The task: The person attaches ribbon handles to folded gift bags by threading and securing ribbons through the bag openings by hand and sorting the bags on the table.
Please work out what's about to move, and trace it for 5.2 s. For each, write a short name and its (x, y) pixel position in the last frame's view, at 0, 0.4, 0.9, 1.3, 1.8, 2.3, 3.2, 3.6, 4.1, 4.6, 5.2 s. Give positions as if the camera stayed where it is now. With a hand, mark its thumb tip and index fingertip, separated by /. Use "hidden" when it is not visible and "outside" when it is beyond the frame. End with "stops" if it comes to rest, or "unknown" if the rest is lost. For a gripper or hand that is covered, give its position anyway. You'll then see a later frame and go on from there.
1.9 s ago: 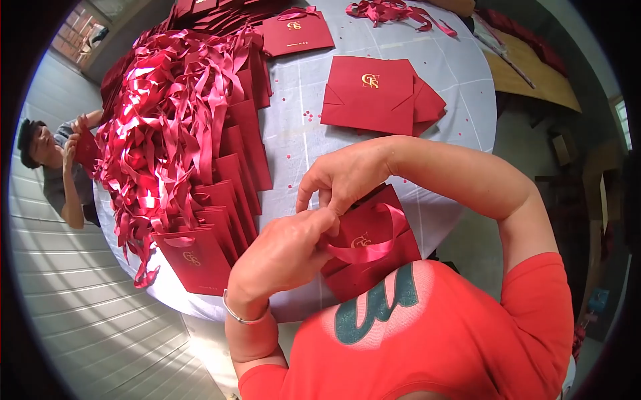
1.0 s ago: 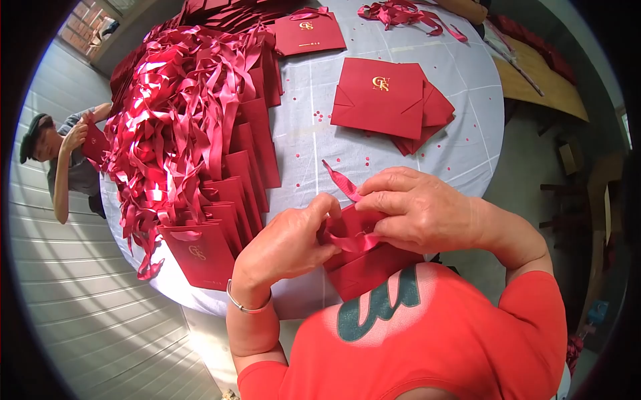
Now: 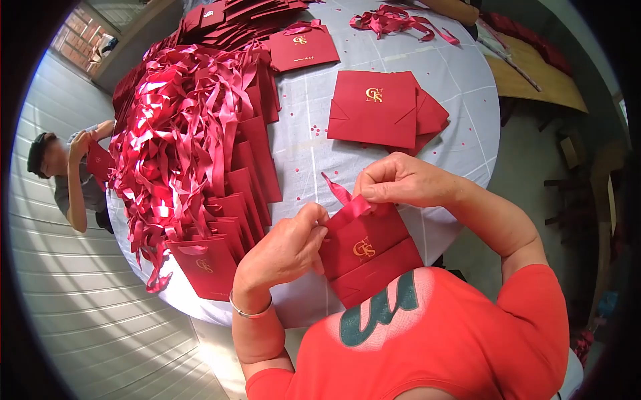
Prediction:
red gift bag with gold logo: (369, 254) (370, 257) (370, 257) (374, 258) (375, 255) (373, 260) (324, 252) stops
pink satin ribbon handle: (348, 212) (377, 236) (387, 244) (390, 250) (380, 247) (357, 221) (355, 216) (362, 214) stops
left hand: (321, 230)/(323, 225) (328, 248)/(329, 247) (331, 252)/(337, 248) (331, 262)/(340, 255) (336, 259)/(340, 253) (328, 232)/(330, 220) (320, 239)/(300, 207) (323, 239)/(304, 208) (325, 240)/(304, 208) (324, 238)/(303, 208) (330, 222)/(292, 197)
right hand: (361, 197)/(369, 211) (332, 210)/(325, 216) (335, 236)/(323, 232) (337, 247)/(321, 240) (332, 199)/(318, 186) (395, 213)/(392, 202) (378, 199)/(374, 192) (377, 194)/(375, 189) (389, 190)/(384, 186) (391, 193)/(387, 186) (387, 189)/(390, 179)

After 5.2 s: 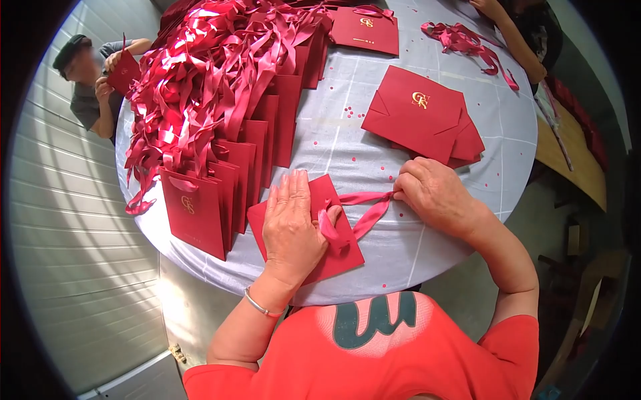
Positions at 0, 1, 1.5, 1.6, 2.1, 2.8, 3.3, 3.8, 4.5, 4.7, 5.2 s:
red gift bag with gold logo: (309, 232) (329, 250) (350, 226) (350, 227) (362, 221) (364, 222) (362, 229) (355, 226) (351, 225) (351, 224) (356, 224)
pink satin ribbon handle: (367, 212) (398, 258) (345, 146) stops
bunch of pink ribbons: hidden hidden hidden hidden hidden (187, 53) (169, 56) hidden (459, 50) (457, 49) (431, 40)
left hand: (330, 207)/(301, 168) (342, 292)/(346, 240) (307, 232)/(282, 205) (305, 227)/(280, 208) (354, 202)/(343, 193) (357, 199)/(356, 183) (361, 193)/(365, 175) (355, 203)/(346, 189) (351, 204)/(350, 183) stops
right hand: (398, 198)/(405, 189) (424, 294)/(427, 288) (407, 77)/(411, 90) (447, 68)/(447, 73) (450, 46)/(447, 42) (181, 89)/(167, 32) (165, 46)/(168, 36) unknown

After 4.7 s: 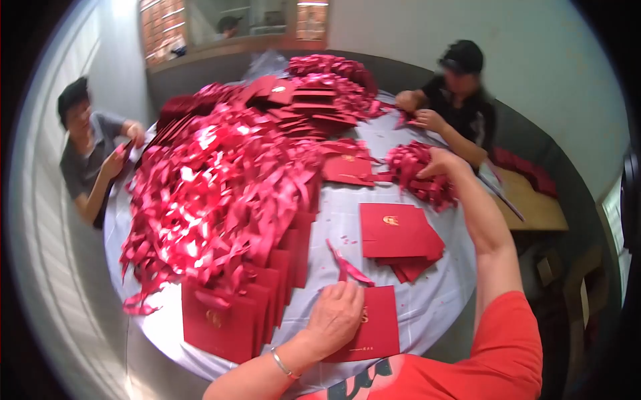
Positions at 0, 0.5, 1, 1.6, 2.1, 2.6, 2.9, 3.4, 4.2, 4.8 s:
red gift bag with gold logo: (365, 323) (362, 326) (360, 341) (358, 329) (362, 327) (373, 318) stops
bunch of pink ribbons: (419, 172) (409, 181) (409, 181) (409, 181) (409, 181) hidden hidden hidden hidden hidden
bunch of pink ribbons: hidden (203, 198) (198, 195) (195, 142) (291, 40) (425, 158) (417, 172) (424, 176) (429, 178) (429, 178)
small stack of red bags with ribbon handles: (348, 165) (348, 165) (348, 165) (348, 165) (348, 165) (348, 165) (348, 165) (348, 165) (342, 168) (353, 149)
right hand: (423, 177)/(431, 157) (209, 217)/(191, 163) (192, 191)/(191, 190) (187, 87)/(183, 83) outside (426, 126)/(430, 123) (412, 173)/(423, 157) (434, 213)/(445, 173) (339, 191)/(347, 169) (358, 166)/(362, 164)

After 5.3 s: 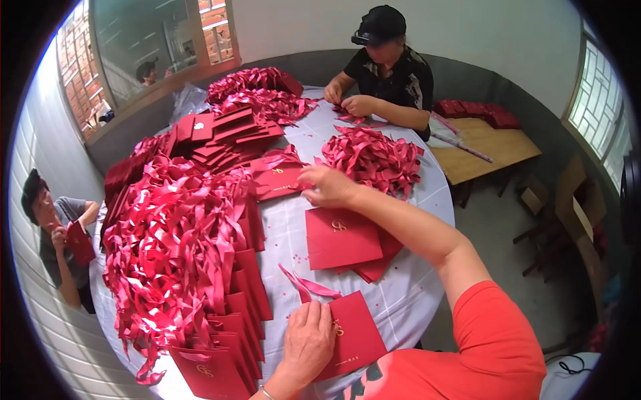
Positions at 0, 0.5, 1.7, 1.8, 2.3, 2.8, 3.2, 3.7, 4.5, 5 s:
pink satin ribbon handle: hidden hidden (346, 332) (351, 329) (361, 298) (378, 297) (393, 279) (391, 276) stops
left hand: (333, 329)/(327, 305) (332, 328)/(327, 305) (319, 326)/(320, 302) (311, 321)/(306, 299) (329, 318)/(295, 291) (337, 328)/(324, 293) (342, 328)/(330, 307) (338, 317)/(331, 310) (340, 317)/(336, 314) (344, 322)/(340, 318)
right hand: (304, 194)/(301, 182) (352, 171)/(349, 169) (381, 344)/(381, 340) (388, 332)/(387, 327) (348, 326)/(338, 307) (376, 284)/(367, 274) (360, 314)/(358, 308) (357, 310)/(357, 304) (352, 319)/(355, 315) (352, 316)/(356, 306)

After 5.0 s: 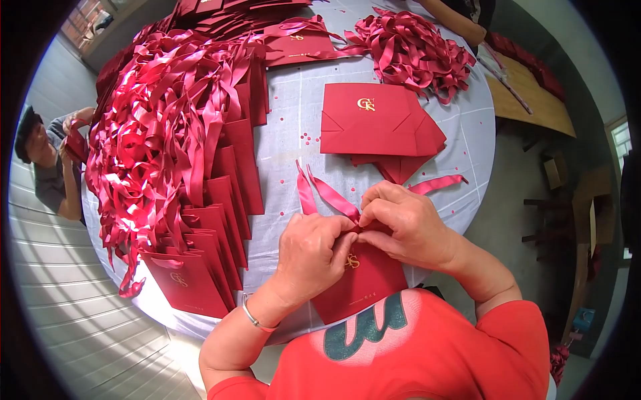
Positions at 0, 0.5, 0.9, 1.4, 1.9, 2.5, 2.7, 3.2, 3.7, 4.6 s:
red gift bag with gold logo: (358, 270) (359, 277) (362, 280) (356, 284) (352, 288) (357, 287) (356, 288) (352, 287) (348, 286) (347, 282)
pink satin ribbon handle: (421, 189) (388, 242) (395, 235) (371, 232) (381, 235) (389, 240) (394, 238) (402, 226) (387, 254) (344, 224)
left hand: (353, 235)/(349, 229) (355, 242)/(352, 238) (356, 245)/(354, 242) (349, 241)/(347, 236) (353, 245)/(350, 234) (351, 241)/(351, 228) (352, 240)/(353, 228) (354, 238)/(349, 229) (325, 237)/(332, 217) (308, 242)/(314, 233)
right hand: (364, 229)/(374, 217) (362, 228)/(379, 219) (359, 235)/(373, 230) (346, 209)/(354, 211) (316, 166)/(321, 162) (403, 248)/(409, 228) (411, 244)/(417, 231) (451, 247)/(429, 215) (397, 199)/(380, 180) (360, 222)/(356, 214)

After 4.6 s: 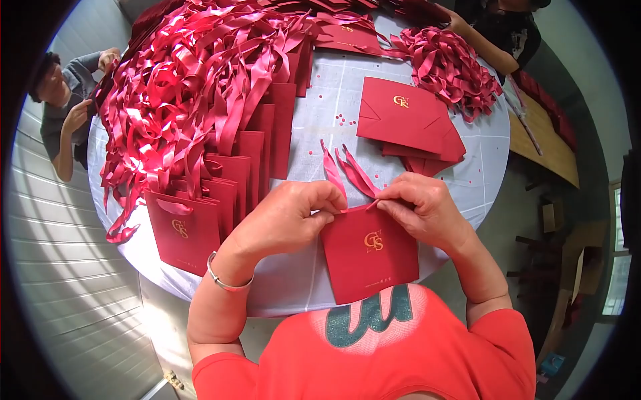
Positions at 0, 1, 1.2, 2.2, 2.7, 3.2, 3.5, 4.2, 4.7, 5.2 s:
red gift bag with gold logo: (372, 251) (364, 254) (365, 254) (381, 256) (387, 257) (389, 257) (389, 256) (378, 257) (375, 257) (373, 259)
pink satin ribbon handle: (369, 202) (359, 195) (360, 194) (399, 262) (391, 268) (386, 258) (372, 221) (365, 223) (360, 221) (359, 221)
left hand: (330, 212)/(339, 205) (334, 219)/(338, 222) (334, 217)/(339, 219) (351, 241)/(350, 225) (354, 249)/(360, 240) (354, 249)/(359, 238) (355, 251)/(362, 235) (344, 234)/(329, 218) stops
right hand: (383, 204)/(382, 194) (357, 232)/(358, 227) (355, 233)/(358, 231) (351, 220)/(347, 210) (352, 236)/(338, 224) (346, 207)/(343, 186) (350, 137)/(350, 128) (393, 194)/(400, 193) (371, 191)/(380, 191) (367, 204)/(379, 192)

